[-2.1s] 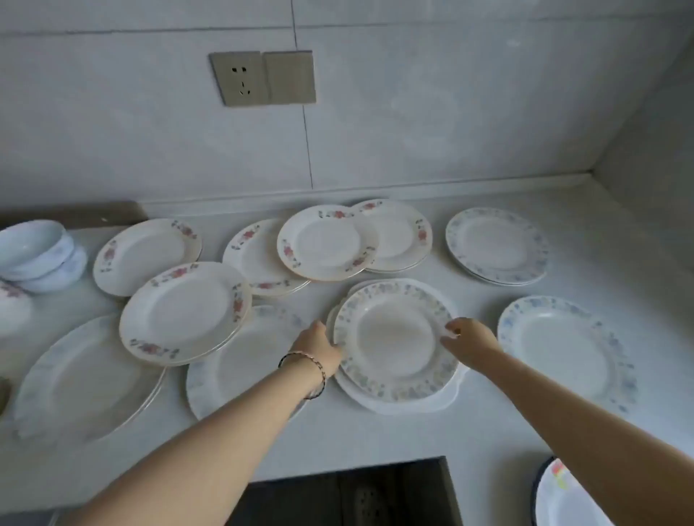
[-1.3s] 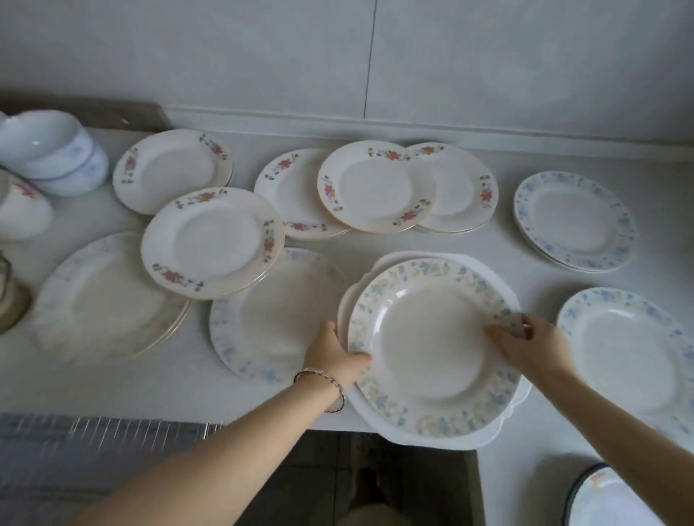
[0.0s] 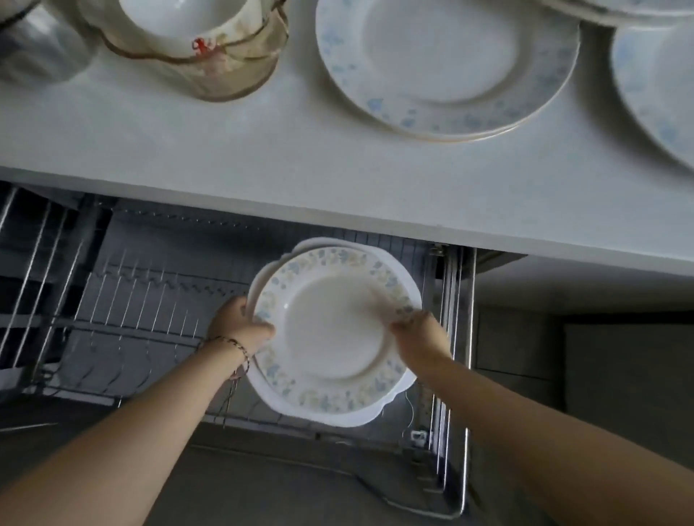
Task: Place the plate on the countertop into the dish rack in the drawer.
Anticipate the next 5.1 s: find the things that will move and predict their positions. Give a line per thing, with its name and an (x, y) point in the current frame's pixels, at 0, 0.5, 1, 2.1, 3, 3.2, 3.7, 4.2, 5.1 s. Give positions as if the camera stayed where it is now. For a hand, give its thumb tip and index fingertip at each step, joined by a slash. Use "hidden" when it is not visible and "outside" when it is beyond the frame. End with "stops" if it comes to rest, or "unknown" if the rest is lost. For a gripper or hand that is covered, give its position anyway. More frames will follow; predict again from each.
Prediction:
stack of floral plates on a scalloped white platter: (332, 331) (363, 301) (368, 304) hidden (383, 249) stops
stack of white plates with pink flowers: (634, 9) hidden hidden outside (386, 233) (325, 350) (354, 326) (368, 304) (397, 310)
left hand: (273, 332)/(266, 316) (312, 292)/(299, 281) (306, 308)/(302, 287) outside (250, 324)/(228, 242) (206, 424)/(201, 342) (292, 343)/(285, 323) (305, 319)/(307, 295) (514, 190)/(525, 186)
right hand: (399, 324)/(400, 328) (424, 317)/(434, 300) (416, 321)/(446, 297) outside (540, 228)/(535, 207) (435, 371)/(441, 339) (412, 326)/(416, 334) (421, 347)/(430, 323) outside/(667, 231)

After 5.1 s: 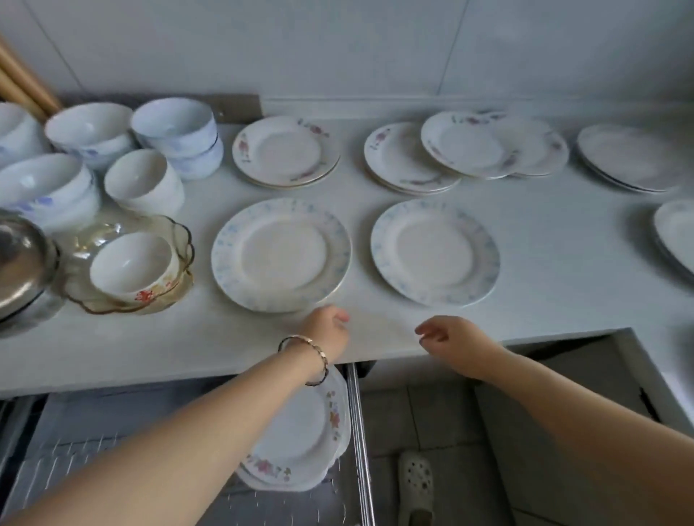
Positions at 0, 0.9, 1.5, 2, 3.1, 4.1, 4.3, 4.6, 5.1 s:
white plate with blue floral rim: (435, 252) (419, 289) outside (284, 438) (270, 403) (270, 403) (270, 403) (270, 403) hidden
stack of white plates with blue floral rims: (281, 255) (281, 255) (281, 255) (281, 255) (281, 255) (246, 496) (255, 517) (277, 449) (288, 419)
left hand: (335, 330)/(346, 323) (365, 315)/(355, 295) outside (227, 456)/(225, 442) (250, 270)/(230, 292) outside/(161, 524) outside (223, 467)/(221, 460) (236, 441)/(232, 428)
right hand: (425, 342)/(413, 335) (469, 266)/(470, 256) (286, 502)/(298, 478) (320, 435)/(332, 415) (328, 249)/(332, 226) (317, 463)/(314, 468) (322, 495)/(318, 497) (333, 440)/(331, 436) (327, 439)/(345, 422)

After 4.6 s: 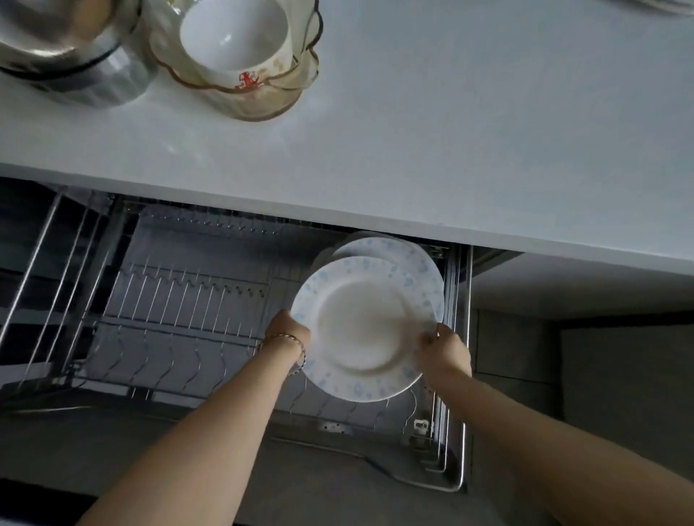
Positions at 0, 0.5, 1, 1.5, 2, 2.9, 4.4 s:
stack of white plates with blue floral rims: (363, 329) (377, 302) (379, 304) (505, 332) hidden hidden hidden
white plate with pink flowers: outside outside outside outside outside outside (446, 367)
left hand: (302, 330)/(298, 323) (315, 310)/(311, 296) (324, 332)/(311, 310) (686, 124)/(664, 131) outside outside (319, 383)/(326, 351)
right hand: (428, 338)/(423, 333) (418, 335)/(437, 323) (421, 343)/(423, 341) outside outside outside (545, 327)/(539, 320)

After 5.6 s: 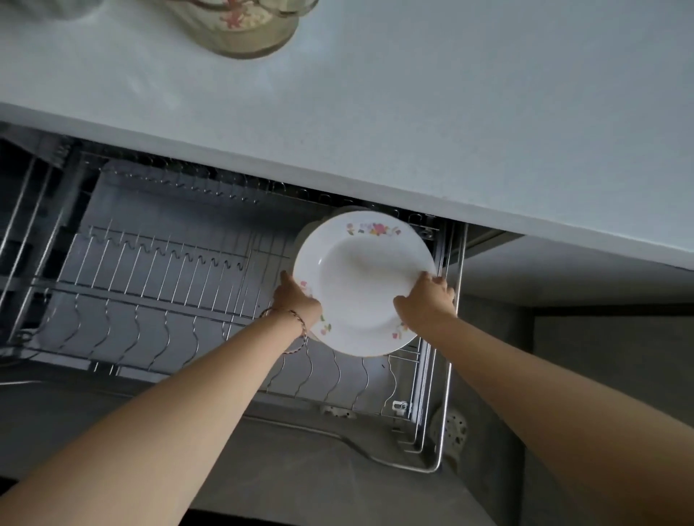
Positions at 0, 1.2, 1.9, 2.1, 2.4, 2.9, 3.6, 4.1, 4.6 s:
white plate with pink flowers: (364, 283) hidden (436, 258) (436, 258) (436, 258) (436, 258) hidden hidden hidden
stack of white plates with pink flowers: hidden outside outside (509, 40) (370, 310) (361, 324) (376, 280) (374, 280) (375, 257)
left hand: (312, 308)/(294, 277) outside (483, 50)/(427, 28) (434, 193)/(377, 130) (267, 433)/(239, 363) (304, 385)/(298, 346) (311, 318)/(300, 287) (331, 319)/(301, 291) (443, 312)/(451, 308)
right hand: (408, 300)/(420, 279) outside outside (621, 90)/(625, 60) (451, 385)/(456, 313) (400, 364)/(416, 340) (412, 338)/(416, 325) (412, 345)/(413, 321) (522, 373)/(504, 369)

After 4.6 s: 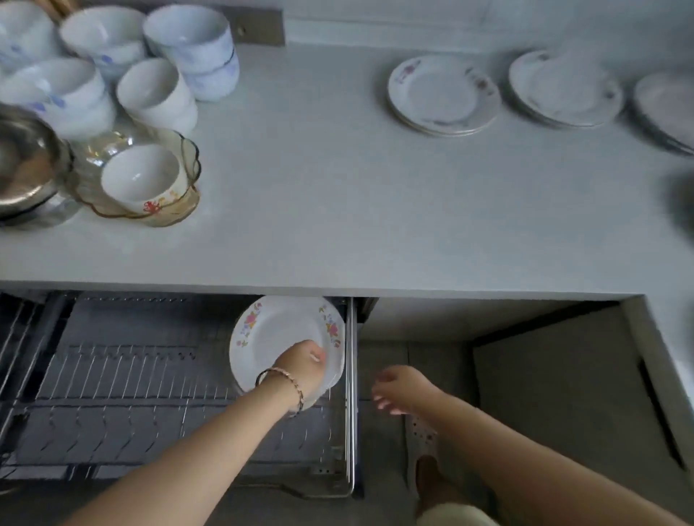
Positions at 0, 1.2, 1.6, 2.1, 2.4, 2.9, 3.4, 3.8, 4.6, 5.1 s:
black-rimmed plate with orange tulips: hidden outside (663, 332) (323, 390) (284, 370) (291, 343) stops
left hand: (314, 359)/(327, 355) outside (583, 311)/(596, 321) (247, 385)/(257, 393) (231, 361)/(237, 365) (256, 333)/(257, 332) (252, 353)/(263, 365) (314, 352)/(323, 353) outside/(670, 235) outside
right hand: (376, 392)/(372, 392) outside outside (383, 377)/(367, 364) (337, 365)/(329, 363) (341, 350)/(331, 343) (332, 369)/(320, 373) (381, 358)/(379, 353) outside outside

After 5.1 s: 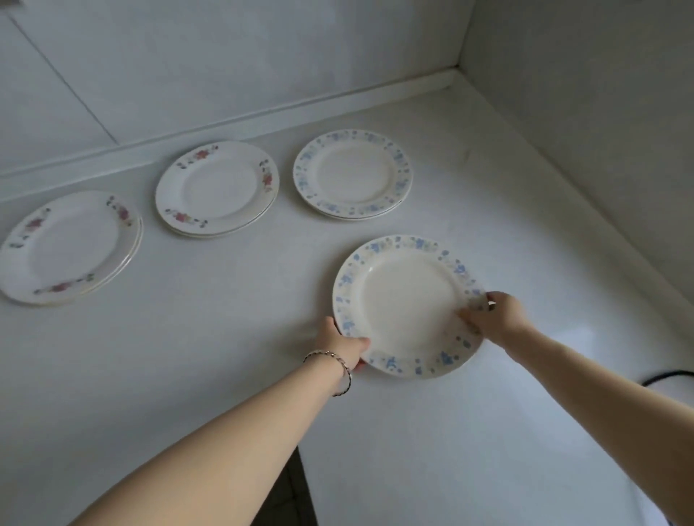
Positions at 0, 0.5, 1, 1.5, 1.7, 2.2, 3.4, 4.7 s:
white plate with blue floral rim: (410, 306) outside outside outside outside outside outside hidden
left hand: (368, 341)/(351, 327) outside outside outside outside outside outside (237, 218)/(250, 220)
right hand: (455, 312)/(468, 309) (219, 487)/(243, 451) outside outside outside outside outside (332, 247)/(339, 242)

